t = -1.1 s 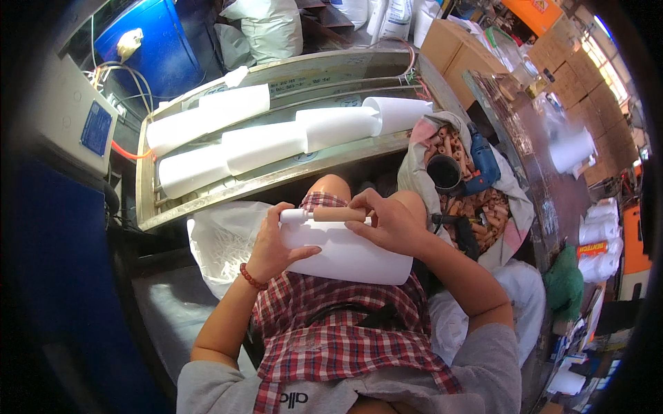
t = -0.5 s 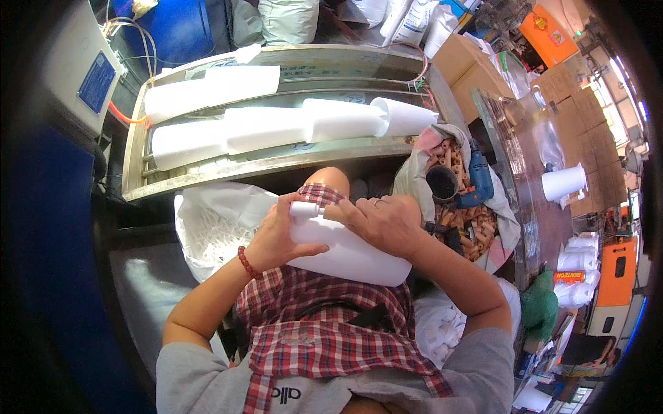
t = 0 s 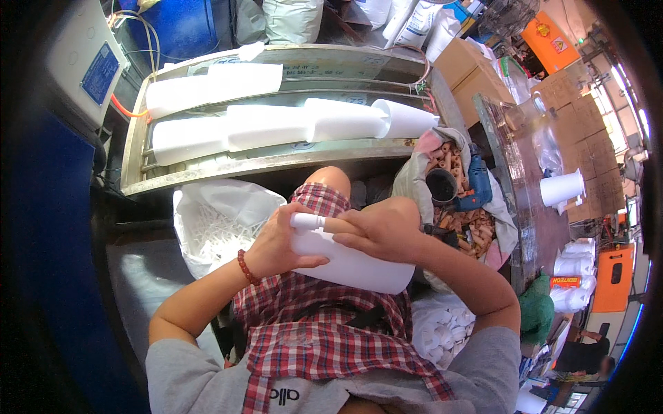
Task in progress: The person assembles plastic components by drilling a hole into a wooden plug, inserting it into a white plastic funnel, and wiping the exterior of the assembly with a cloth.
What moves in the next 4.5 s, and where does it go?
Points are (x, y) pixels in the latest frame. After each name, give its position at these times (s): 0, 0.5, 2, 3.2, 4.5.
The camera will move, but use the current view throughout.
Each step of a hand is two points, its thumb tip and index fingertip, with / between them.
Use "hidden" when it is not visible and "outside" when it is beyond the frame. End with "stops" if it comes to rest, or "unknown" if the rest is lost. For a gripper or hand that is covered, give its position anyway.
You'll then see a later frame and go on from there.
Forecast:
white plastic pitcher-shaped funnel: (354, 263) (356, 266) (327, 251) stops
cylindrical wooden plug handle: (344, 227) (342, 229) (312, 200) hidden (313, 206)
blue electric drill: (479, 181) (479, 181) (479, 181) (475, 184) (409, 239)
left hand: (322, 261)/(304, 206) (324, 260)/(307, 210) (297, 211)/(293, 204) (426, 186)/(429, 187) (321, 170)/(322, 173)
right hand: (341, 239)/(345, 227) (337, 238)/(338, 228) (425, 198)/(422, 186) (480, 193)/(470, 189) (425, 260)/(408, 257)

